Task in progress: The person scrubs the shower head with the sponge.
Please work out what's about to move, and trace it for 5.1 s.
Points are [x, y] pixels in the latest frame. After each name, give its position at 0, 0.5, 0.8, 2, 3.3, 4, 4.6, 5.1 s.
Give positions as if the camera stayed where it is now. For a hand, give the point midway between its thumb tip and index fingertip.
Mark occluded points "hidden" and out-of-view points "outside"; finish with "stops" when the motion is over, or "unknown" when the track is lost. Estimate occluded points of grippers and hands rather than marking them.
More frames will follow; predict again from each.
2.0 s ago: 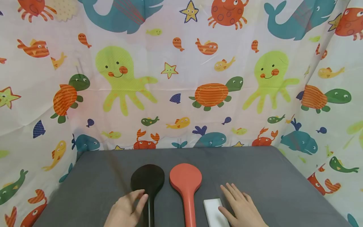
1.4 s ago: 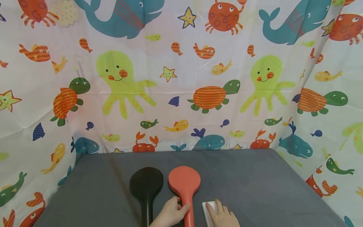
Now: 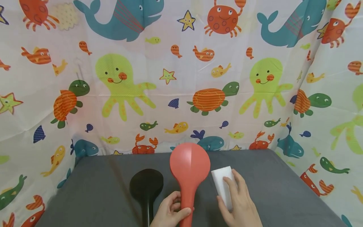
coral red shower head: [189, 177] [202, 174] [203, 185] [198, 182] [191, 168] [192, 178] [186, 178] [186, 179]
white sponge: [224, 185] [187, 182] [215, 150] [206, 162] [188, 183] [209, 160] [201, 173] [201, 170]
left hand: [191, 199] [196, 206] [199, 210] [197, 207] [190, 196] [191, 201] [189, 197] [188, 199]
right hand: [218, 186] [191, 193] [209, 159] [206, 174] [195, 194] [209, 171] [204, 185] [204, 182]

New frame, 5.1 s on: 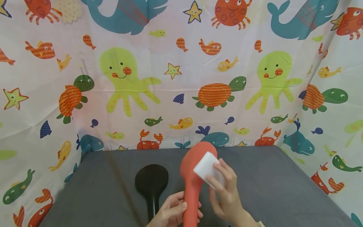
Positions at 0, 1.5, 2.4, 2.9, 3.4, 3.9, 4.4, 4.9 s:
coral red shower head: [193, 177] [206, 183] [200, 174] [198, 178] [197, 182] [199, 181] [194, 185] [195, 183]
white sponge: [209, 169] [229, 151] [230, 155] [232, 156] [221, 160] [230, 157] [204, 167] [222, 158]
left hand: [194, 197] [195, 204] [188, 194] [185, 191] stops
right hand: [211, 180] [235, 151] [233, 154] [231, 153] [220, 162] [229, 155] [203, 176] [217, 163]

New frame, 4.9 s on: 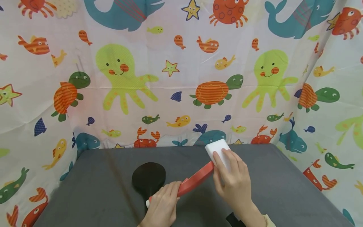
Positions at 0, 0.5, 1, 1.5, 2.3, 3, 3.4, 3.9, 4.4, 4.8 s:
coral red shower head: [193, 181] [195, 175] [201, 175] [196, 170] [196, 184] [191, 182] [196, 181] [194, 183] [190, 175] [182, 168]
white sponge: [220, 155] [194, 173] [235, 152] [223, 161] [193, 169] [192, 175] [211, 155] [194, 170] [205, 167] [188, 196]
left hand: [181, 190] [180, 189] [186, 189] [192, 189] [198, 201] [193, 194] [195, 197] [196, 196] [191, 189] [183, 182]
right hand: [215, 161] [193, 185] [234, 148] [227, 157] [196, 178] [195, 181] [206, 161] [196, 177] [205, 172] [189, 207]

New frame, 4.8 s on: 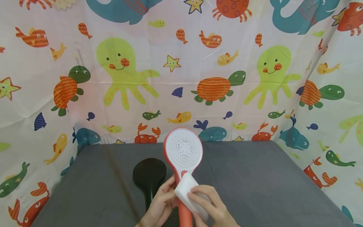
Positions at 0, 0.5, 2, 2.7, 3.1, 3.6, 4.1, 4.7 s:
coral red shower head: [183, 164] [182, 158] [175, 161] [168, 159] [179, 167] [170, 164] [179, 164] [169, 159]
white sponge: [190, 192] [189, 178] [196, 199] [191, 206] [199, 176] [182, 206] [191, 190] [176, 213]
left hand: [184, 178] [185, 177] [183, 177] [176, 172] [185, 178] [178, 174] [186, 179] [178, 171]
right hand: [191, 203] [189, 189] [196, 199] [191, 208] [198, 181] [182, 219] [190, 198] outside

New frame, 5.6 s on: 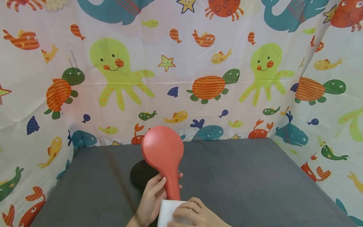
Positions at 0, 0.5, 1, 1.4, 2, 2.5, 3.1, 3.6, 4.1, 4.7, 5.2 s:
coral red shower head: [167, 161] [173, 159] [167, 161] [173, 164] [161, 162] [175, 170] [160, 163] [169, 167] [184, 174] [191, 181] [189, 183]
white sponge: [172, 213] [184, 177] [175, 213] [187, 171] [184, 201] [197, 178] [188, 201] [191, 198] [205, 217] [221, 207] [219, 210]
left hand: [173, 171] [181, 179] [172, 171] [180, 180] [169, 171] [183, 183] [168, 174] [178, 179] [190, 183] [195, 185] [194, 187]
right hand: outside [183, 190] outside [185, 183] [185, 208] [198, 174] [190, 197] [192, 195] [203, 217] [220, 206] [217, 214]

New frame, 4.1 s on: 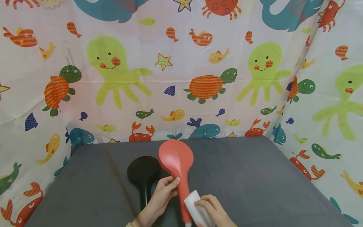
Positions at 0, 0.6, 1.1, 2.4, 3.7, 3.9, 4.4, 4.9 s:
coral red shower head: [179, 168] [186, 176] stops
black shower head: [144, 178] [144, 178] [144, 178] [143, 182] [169, 175] [178, 177] [177, 186] [178, 185]
white sponge: [198, 209] [215, 201] [212, 204] [212, 204] [176, 190] [168, 189] [197, 156] [172, 174]
left hand: [184, 177] [190, 179] [189, 182] [144, 189] [169, 196] [173, 200] [173, 203] [173, 203]
right hand: [196, 209] [214, 200] [210, 207] [210, 209] [178, 202] [172, 200] [193, 165] [176, 186]

